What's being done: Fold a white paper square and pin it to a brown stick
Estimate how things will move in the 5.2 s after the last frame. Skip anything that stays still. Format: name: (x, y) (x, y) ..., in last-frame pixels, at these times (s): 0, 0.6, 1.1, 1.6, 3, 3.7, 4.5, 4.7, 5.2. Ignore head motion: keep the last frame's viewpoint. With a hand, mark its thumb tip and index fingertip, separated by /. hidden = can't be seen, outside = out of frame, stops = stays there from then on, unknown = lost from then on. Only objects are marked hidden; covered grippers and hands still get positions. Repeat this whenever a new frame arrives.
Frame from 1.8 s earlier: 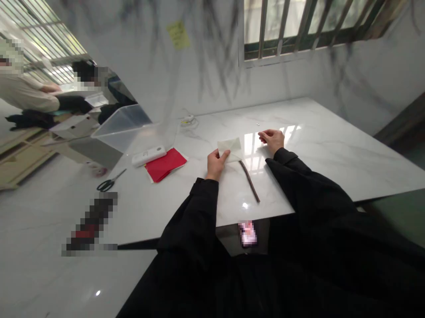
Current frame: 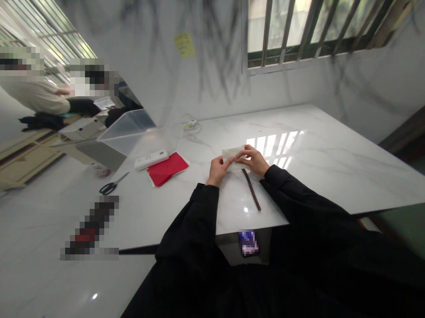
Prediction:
folded white paper square: (234, 157) (234, 155) (233, 153) (235, 154) (257, 143) (246, 154) (250, 154) stops
brown stick: (252, 190) (252, 190) (252, 190) (252, 190) (231, 167) (223, 170) stops
left hand: (236, 157)/(234, 157) (236, 157)/(236, 156) (236, 158)/(236, 156) (235, 157)/(235, 156) (237, 161)/(239, 157) (231, 160)/(230, 156) (232, 166)/(233, 162) stops
right hand: (235, 160)/(236, 160) (236, 159)/(236, 158) (235, 157)/(236, 154) (234, 158)/(237, 147) (257, 145)/(256, 142) (247, 156)/(245, 152) (248, 153)/(247, 151) stops

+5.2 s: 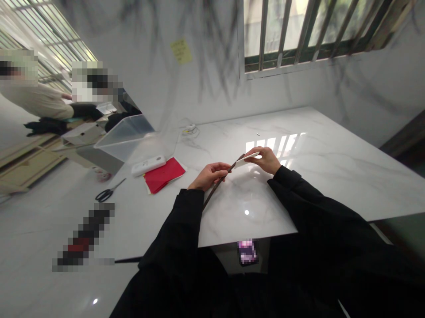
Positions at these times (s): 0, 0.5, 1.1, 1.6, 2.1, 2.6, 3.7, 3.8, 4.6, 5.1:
folded white paper square: (247, 159) (248, 158) (248, 161) (249, 159) (248, 159) (248, 158) (244, 158) (244, 157) (237, 146) (236, 147)
brown stick: (220, 179) (221, 179) (221, 179) (221, 180) (220, 180) (220, 180) (220, 184) (219, 184) (217, 187) (217, 187)
left hand: (229, 174)/(231, 169) (229, 174)/(230, 168) (229, 173)/(230, 169) (229, 174)/(231, 170) (229, 174)/(231, 170) (229, 174)/(231, 170) (230, 174)/(232, 169) (229, 173)/(230, 168) (228, 165)/(227, 160) (228, 165)/(227, 160)
right hand: (244, 158)/(244, 157) (244, 158)/(245, 157) (244, 159)/(246, 158) (245, 158)/(245, 157) (244, 158)/(244, 157) (245, 158)/(244, 157) (244, 159)/(244, 150) (244, 156)/(245, 147) (247, 168)/(242, 167) (253, 159)/(250, 149)

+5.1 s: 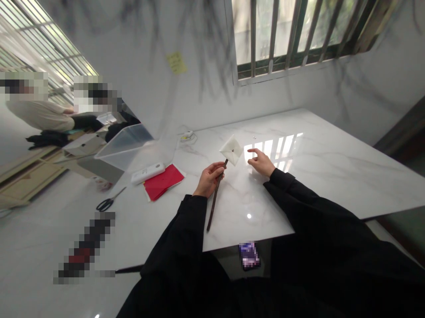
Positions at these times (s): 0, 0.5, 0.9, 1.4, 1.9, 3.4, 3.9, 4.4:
right hand: (251, 162)/(247, 153) (251, 167)/(248, 172) (255, 262)/(244, 270) unknown

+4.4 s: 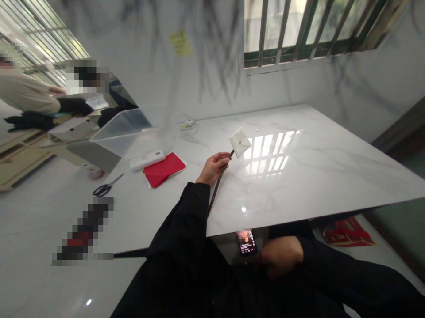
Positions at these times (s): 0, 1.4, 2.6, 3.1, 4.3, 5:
right hand: (273, 277)/(258, 279) (250, 173)/(246, 176) unknown

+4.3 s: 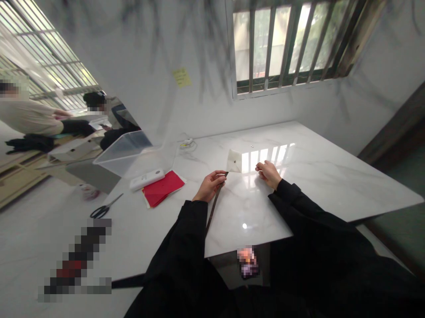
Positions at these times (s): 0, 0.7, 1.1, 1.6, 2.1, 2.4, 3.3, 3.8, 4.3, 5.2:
folded white paper square: (234, 162) (234, 162) (235, 161) (234, 160) (225, 153) (230, 157) (231, 158) stops
right hand: (251, 167)/(252, 165) (258, 164)/(260, 155) (252, 200)/(247, 200) (250, 177)/(247, 178) stops

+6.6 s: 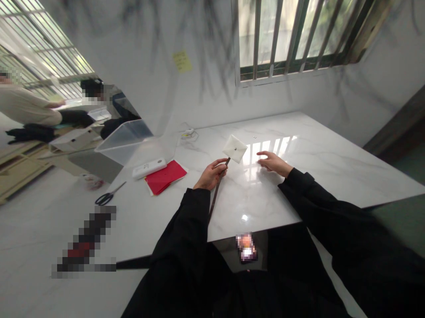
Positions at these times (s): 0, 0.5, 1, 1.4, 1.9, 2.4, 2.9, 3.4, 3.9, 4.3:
folded white paper square: (235, 149) (238, 152) (236, 149) (236, 149) (235, 149) (235, 148) (234, 148) (216, 140) (220, 143) (220, 153)
brown stick: (217, 185) (218, 186) (217, 186) (217, 185) (216, 186) (217, 185) (217, 184) (222, 180) (230, 184) (234, 193)
left hand: (227, 166)/(227, 160) (228, 168)/(229, 162) (228, 167)/(227, 161) (228, 166)/(227, 161) (227, 166)/(227, 160) (227, 165)/(227, 160) (227, 165)/(226, 159) (218, 159)/(219, 155) (225, 162)/(224, 158) (218, 157)/(218, 154)
right hand: (258, 162)/(256, 155) (258, 168)/(251, 164) (257, 173)/(253, 173) (246, 174)/(243, 167) (258, 156)/(258, 150) (243, 180)/(238, 181) (248, 207)/(238, 206) (232, 168)/(232, 171) (224, 172)/(223, 178) (227, 183)/(227, 188)

